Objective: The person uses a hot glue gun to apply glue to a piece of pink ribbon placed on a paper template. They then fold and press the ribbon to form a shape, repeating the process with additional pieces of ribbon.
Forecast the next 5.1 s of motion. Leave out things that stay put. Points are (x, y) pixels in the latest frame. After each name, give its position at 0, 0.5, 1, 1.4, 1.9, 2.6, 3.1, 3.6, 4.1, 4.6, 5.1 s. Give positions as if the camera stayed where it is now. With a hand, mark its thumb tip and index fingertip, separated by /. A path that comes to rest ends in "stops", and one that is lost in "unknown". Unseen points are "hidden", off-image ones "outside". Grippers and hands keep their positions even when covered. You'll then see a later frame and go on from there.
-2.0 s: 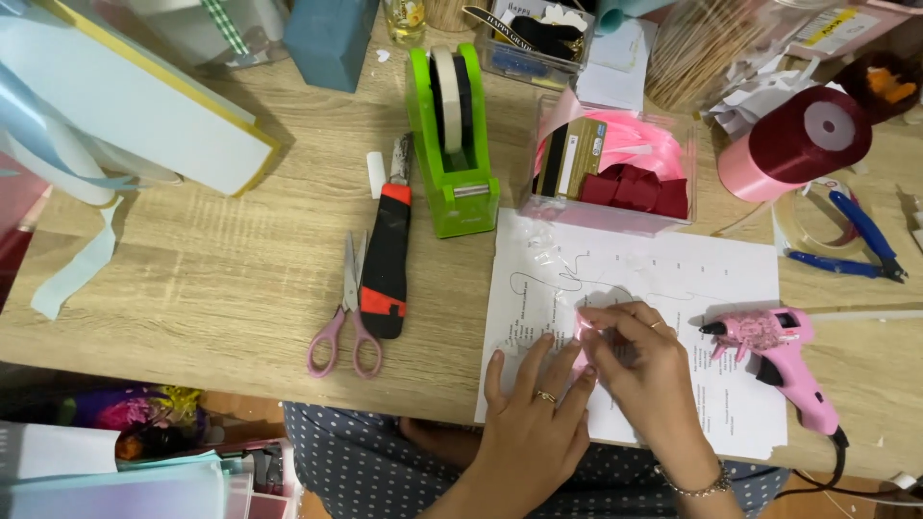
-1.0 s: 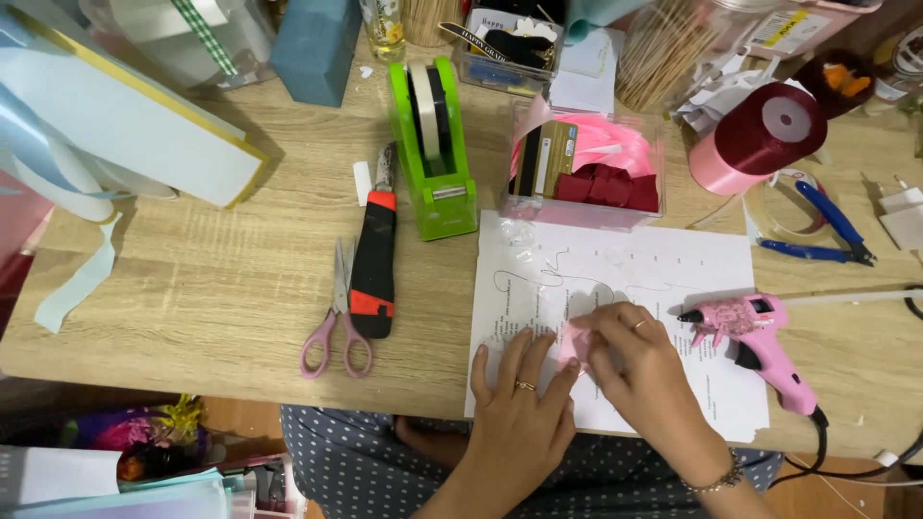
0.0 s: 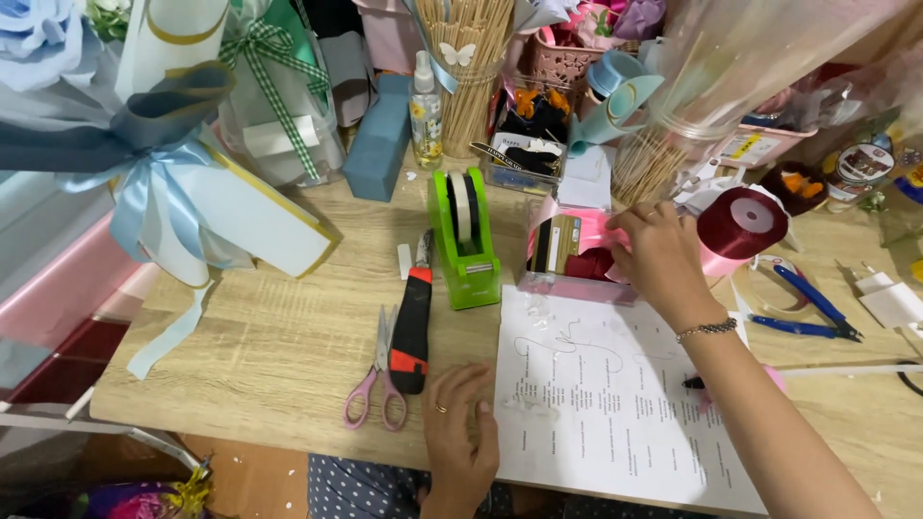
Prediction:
pink hot glue gun: (772, 381) (772, 381) (772, 381) (772, 381) (752, 391) (778, 378) (662, 379) (633, 367) (630, 361) (665, 371) (656, 372)
pink ribbon piece: (616, 241) (626, 266) stops
pink ribbon piece: hidden hidden (651, 232) (602, 412) (600, 402) (599, 403) (588, 392) stops
left hand: (481, 401)/(492, 376) (480, 400)/(496, 381) (481, 401)/(497, 382) (536, 403)/(552, 387) (568, 420)/(584, 406) (574, 431)/(583, 405) (572, 427)/(573, 399) (567, 423)/(569, 397) (568, 425)/(571, 399) (568, 423)/(572, 399) (558, 417)/(573, 399)
right hand: (608, 242)/(611, 231) (630, 232)/(627, 233) (694, 226)/(686, 216) (610, 373)/(593, 371) (777, 423)/(788, 426) (759, 415)/(791, 383) (674, 419)/(687, 419) (650, 400)/(655, 397) (652, 390)/(655, 385) (681, 406)/(679, 398) (683, 396)/(681, 393)

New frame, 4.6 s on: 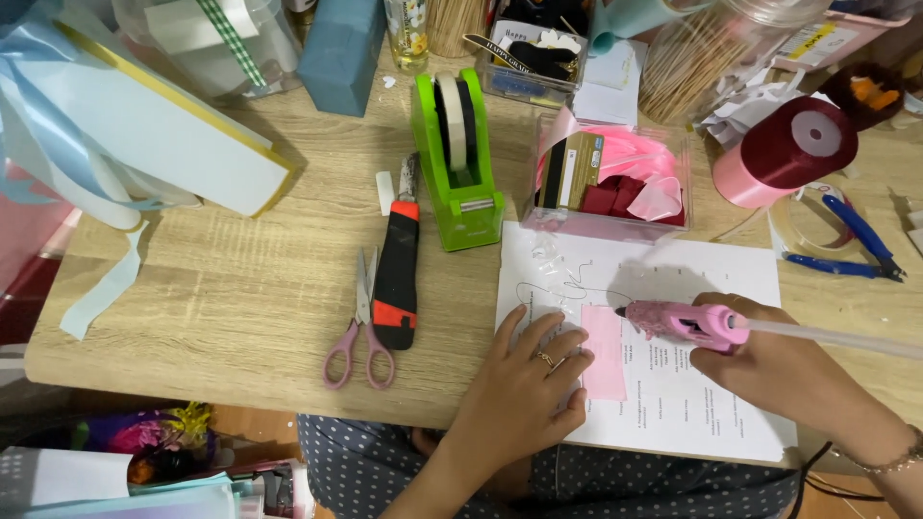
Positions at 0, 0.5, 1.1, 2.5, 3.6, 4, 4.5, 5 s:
pink hot glue gun: (692, 324) (683, 326) (674, 399) (700, 403) (784, 305) (768, 311) stops
left hand: (580, 386)/(585, 359) (568, 377)/(586, 358) (564, 370)/(581, 366) (561, 372)/(582, 367) (559, 376)/(584, 370) (566, 379)/(591, 373) (592, 345)/(583, 309) (597, 341)/(590, 328)
right hand: (704, 360)/(702, 352) (708, 351)/(706, 347) (686, 431)/(678, 428) (715, 435)/(710, 425) (776, 331)/(773, 345) (705, 382)/(677, 350) (648, 394)/(617, 363) (645, 393)/(618, 363)

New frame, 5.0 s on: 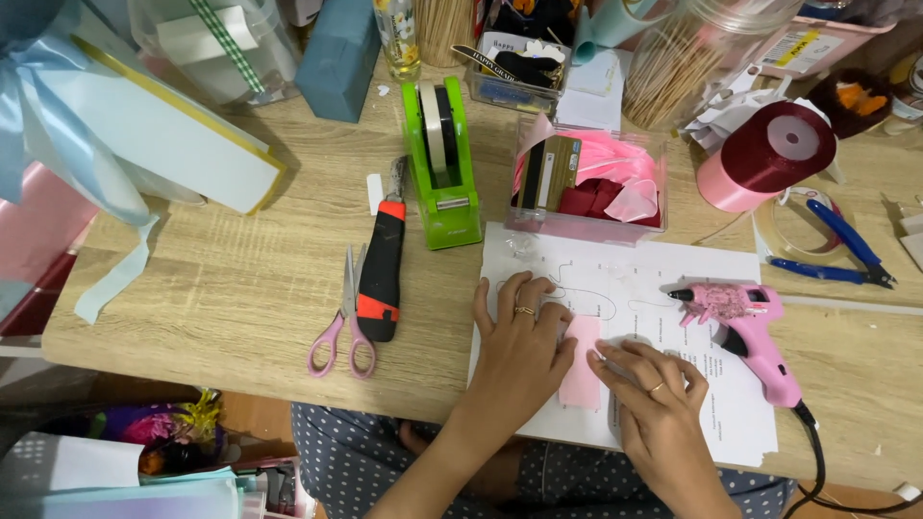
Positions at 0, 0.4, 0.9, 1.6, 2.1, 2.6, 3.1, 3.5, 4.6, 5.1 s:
pink ribbon piece: (581, 362) (582, 361) (584, 362) (585, 364) (590, 362) (587, 369) (579, 369) (596, 387) (605, 375) (628, 372)
left hand: (569, 336)/(562, 324) (570, 328)/(568, 337) (570, 337)/(579, 323) (577, 335)/(576, 352) (565, 350)/(576, 346) (564, 356)/(579, 339) (553, 362)/(576, 341) (552, 383)/(590, 348) (583, 349)/(586, 358) (610, 390)/(597, 387)
right hand: (616, 390)/(589, 358) (625, 392)/(588, 357) (622, 394)/(589, 358) (621, 395)/(589, 356) (638, 356)/(600, 308) (633, 367)/(592, 336) (589, 377)/(579, 350) (631, 387)/(588, 353) (644, 421)/(624, 369) (650, 369)/(639, 374)

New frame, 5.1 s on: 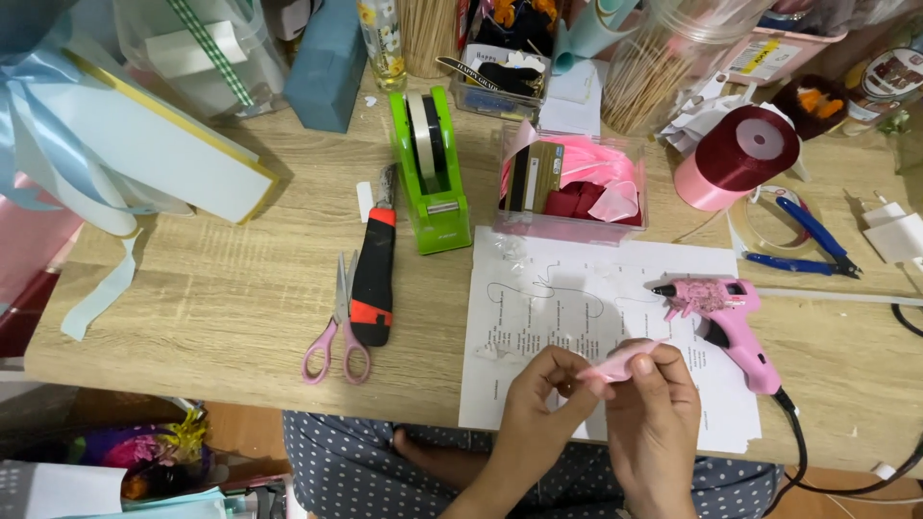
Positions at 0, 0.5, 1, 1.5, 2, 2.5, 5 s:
pink ribbon piece: (617, 363) (596, 368) (587, 371) (597, 395) (592, 401) (593, 398) hidden
left hand: (601, 382)/(588, 380) (585, 369)/(590, 367) (584, 368)/(579, 379) (594, 379)/(590, 396) (594, 383)/(591, 394) (593, 389)/(579, 404) unknown
right hand: (638, 359)/(628, 365) (618, 367)/(623, 357) (608, 375)/(598, 364) (605, 377)/(606, 366) (608, 383)/(592, 374) (602, 391)/(603, 394) unknown

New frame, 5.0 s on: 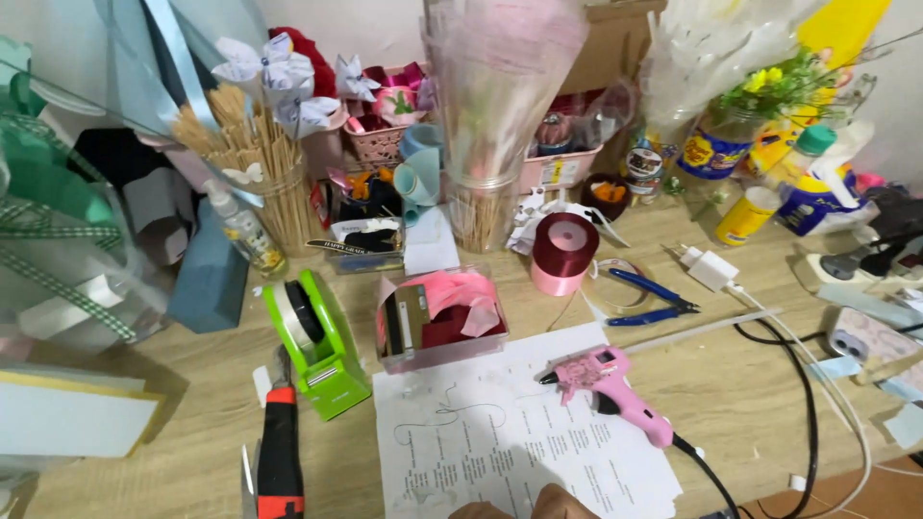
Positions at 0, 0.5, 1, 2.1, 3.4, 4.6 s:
pink ribbon piece: hidden hidden hidden (468, 512) (479, 518) (453, 307)

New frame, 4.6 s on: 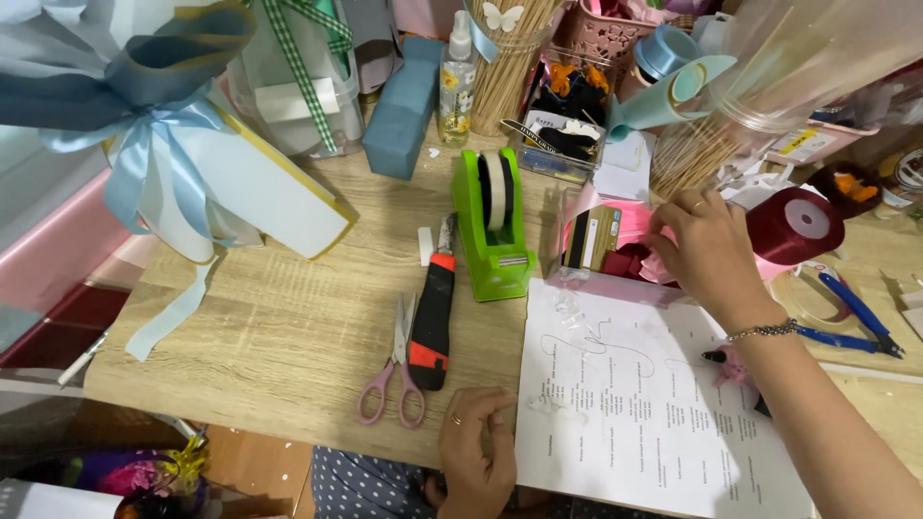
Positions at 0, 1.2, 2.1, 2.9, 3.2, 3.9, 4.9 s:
pink hot glue gun: (736, 368) (736, 368) (736, 368) (819, 387) (801, 436) (701, 418) (723, 423)
pink ribbon piece: hidden (679, 207) (628, 403) (647, 426) (644, 422) (635, 425) (631, 407)
left hand: (494, 413)/(512, 401) (495, 413)/(514, 403) (623, 450)/(626, 435) (648, 465)/(638, 428) (645, 464)/(635, 420) (631, 456)/(625, 406) (628, 445)/(621, 399)
right hand: (649, 238)/(657, 233) (734, 224)/(743, 225) (668, 419)/(651, 375) (808, 438)/(828, 414) (757, 474)/(754, 444) (697, 460)/(708, 466) (722, 462)/(728, 462)

